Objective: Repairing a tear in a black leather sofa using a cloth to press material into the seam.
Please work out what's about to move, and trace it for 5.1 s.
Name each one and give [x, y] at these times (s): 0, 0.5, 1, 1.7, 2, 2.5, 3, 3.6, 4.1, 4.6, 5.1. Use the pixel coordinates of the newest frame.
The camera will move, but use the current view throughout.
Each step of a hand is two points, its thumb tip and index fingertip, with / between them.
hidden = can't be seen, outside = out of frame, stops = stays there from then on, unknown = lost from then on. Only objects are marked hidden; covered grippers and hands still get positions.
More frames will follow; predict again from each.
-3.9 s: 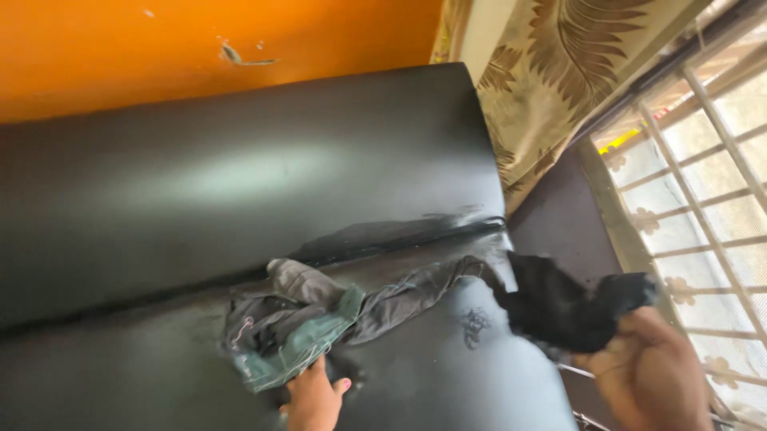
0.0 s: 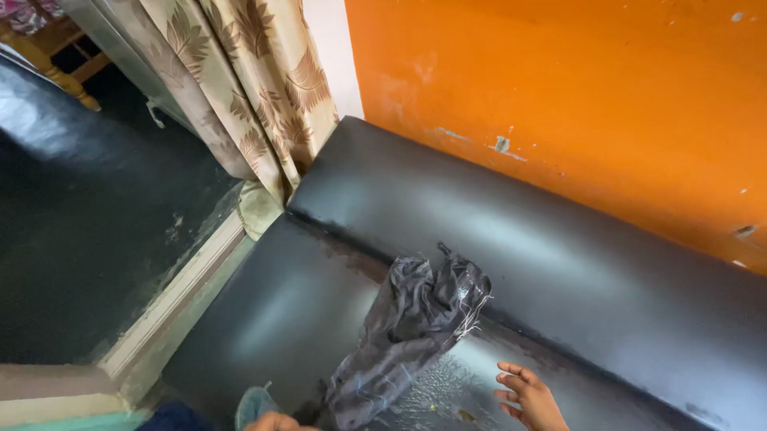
dark grey cloth: hidden [444, 331] [401, 365] [386, 344] [390, 331] [421, 363] [435, 309] [369, 300] [444, 304] [415, 319] [429, 319]
right hand: [504, 377]/[498, 367] [488, 335]/[489, 316] [486, 390]/[488, 389] [418, 359]/[429, 351] [381, 356]/[379, 348] [493, 381]/[484, 372] [469, 316]/[486, 310] [393, 285]/[402, 280] [499, 288]/[505, 282] [436, 304]/[441, 284] [449, 301]/[458, 293]

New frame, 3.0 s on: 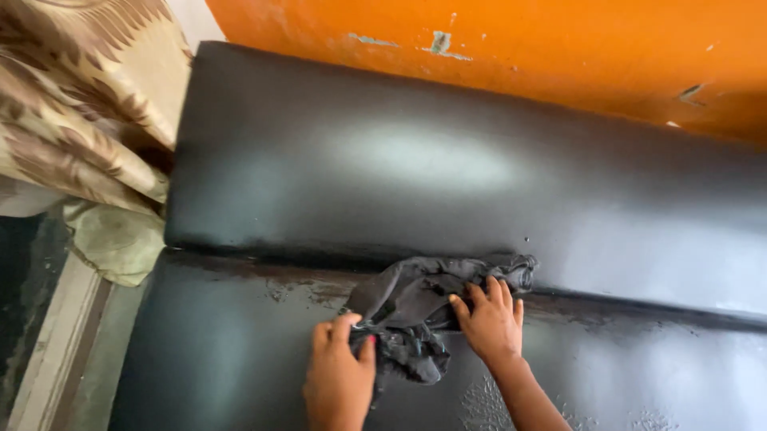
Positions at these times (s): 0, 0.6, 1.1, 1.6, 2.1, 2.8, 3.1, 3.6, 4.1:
dark grey cloth: [413, 309] [304, 312] [427, 302] [383, 324] [406, 323] [187, 313] [152, 319] [111, 320] [147, 325]
left hand: [374, 341]/[356, 313] [244, 364]/[229, 349] [382, 349]/[372, 321] [338, 374]/[329, 350] [373, 383]/[362, 360] outside/[73, 386] [69, 404]/[49, 371] [98, 389]/[88, 366] [103, 386]/[96, 363]
right hand: [454, 299]/[471, 280] [340, 284]/[349, 267] [498, 259]/[503, 247] [408, 294]/[410, 265] [424, 283]/[431, 265] [254, 272]/[262, 270] [220, 269]/[229, 265] [117, 262]/[128, 255] [170, 321]/[187, 288]

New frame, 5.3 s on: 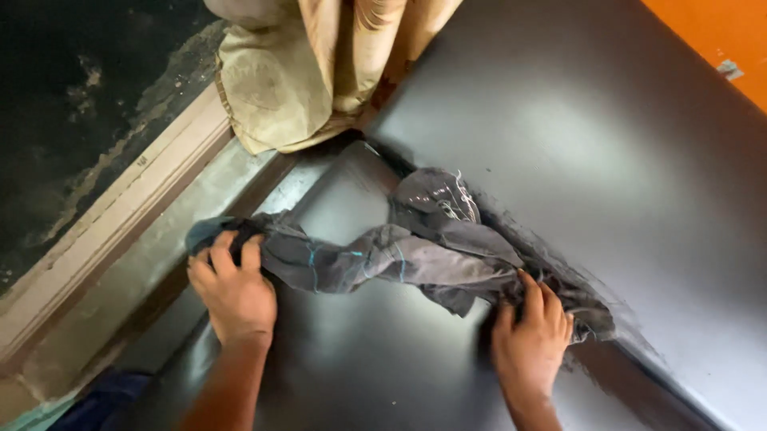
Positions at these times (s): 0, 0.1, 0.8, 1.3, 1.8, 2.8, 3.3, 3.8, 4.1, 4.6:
dark grey cloth: [401, 254] [396, 257] [222, 201] [377, 256] [331, 227] [312, 218] [345, 218] [321, 221] [318, 226] [357, 223]
left hand: [250, 265]/[256, 237] [253, 277]/[257, 249] [272, 332]/[269, 305] [270, 316]/[271, 294] [273, 319]/[275, 294] [266, 314]/[266, 289] [269, 317]/[269, 289] stops
right hand: [502, 300]/[521, 273] [492, 295]/[514, 271] [219, 217]/[219, 158] [480, 361]/[506, 307] [385, 231]/[382, 197] [356, 216]/[354, 176] [448, 288]/[439, 267] [395, 225]/[384, 204] [379, 223]/[359, 191] [471, 303]/[455, 277]

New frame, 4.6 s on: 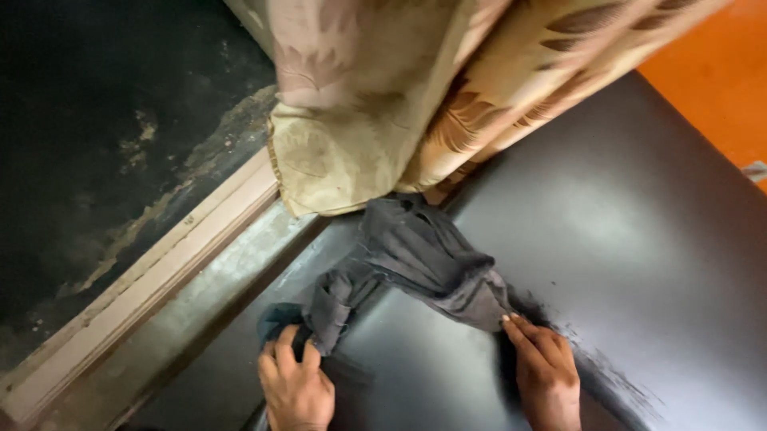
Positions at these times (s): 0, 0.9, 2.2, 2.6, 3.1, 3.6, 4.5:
dark grey cloth: [401, 263] [352, 253] [356, 236] [374, 248] [367, 243] [353, 244] [378, 276]
left hand: [311, 362]/[313, 334] [296, 355]/[298, 331] [294, 353]/[297, 327] [291, 354]/[295, 328] [289, 352]/[293, 326] [290, 349]/[290, 326] [293, 351]/[297, 325]
right hand: [519, 341]/[504, 316] [411, 257]/[407, 237] [432, 267]/[419, 226] [420, 280]/[418, 243] [451, 302]/[444, 263] [415, 261]/[423, 248] [411, 326]/[436, 283]

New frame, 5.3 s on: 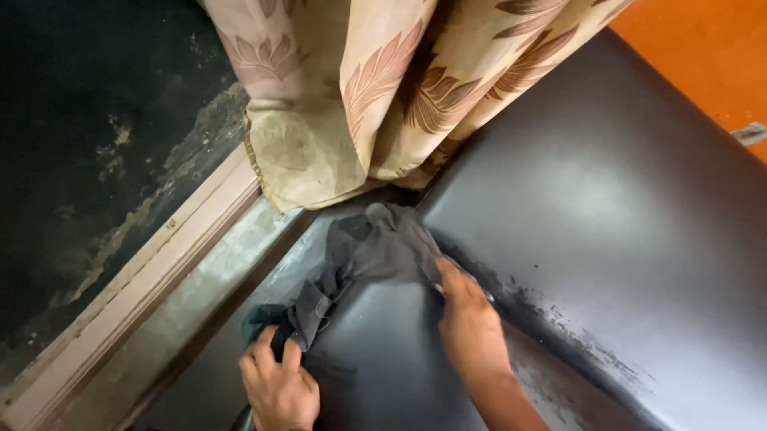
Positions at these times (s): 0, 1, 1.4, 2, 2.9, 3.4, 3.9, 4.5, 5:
dark grey cloth: [366, 254] [348, 260] [354, 256] [355, 251] [356, 262] [427, 368] outside outside [530, 407]
left hand: [290, 367]/[293, 340] [293, 363]/[294, 341] [291, 360]/[293, 333] [292, 359]/[295, 334] [296, 355]/[295, 331] [255, 379]/[249, 347] outside/[346, 430] [379, 372]/[372, 368] [433, 316]/[430, 309]
right hand: [455, 304]/[442, 264] [383, 282]/[382, 243] [388, 285]/[400, 252] [391, 285]/[401, 255] [424, 307]/[430, 293] unknown

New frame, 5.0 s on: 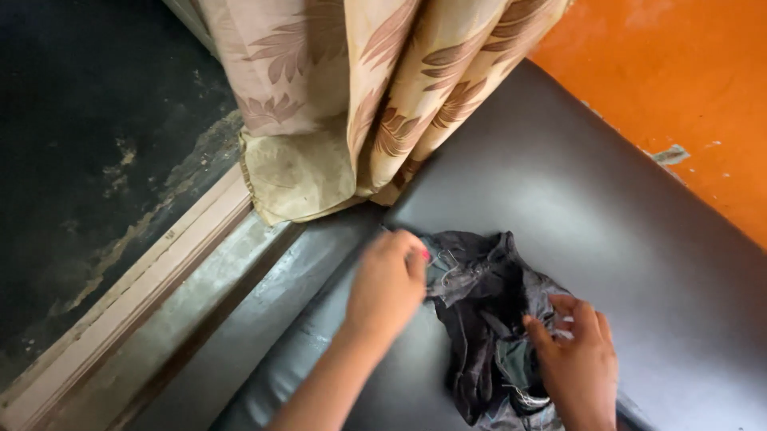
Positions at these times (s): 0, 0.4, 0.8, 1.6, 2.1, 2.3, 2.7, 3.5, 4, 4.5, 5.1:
dark grey cloth: [491, 323] [502, 335] [556, 378] [484, 312] [452, 270] [441, 264] [420, 253] [454, 277] [452, 277] [446, 272] [443, 272]
left hand: [418, 256]/[416, 252] [400, 278]/[424, 247] [413, 363]/[427, 361] [391, 280]/[377, 241] [387, 272]/[376, 238] [388, 277]/[374, 248] [387, 271]/[373, 249] [388, 272]/[377, 241] [386, 270]/[375, 238] stops
right hand: [527, 320]/[555, 303] [568, 328]/[562, 329] unknown

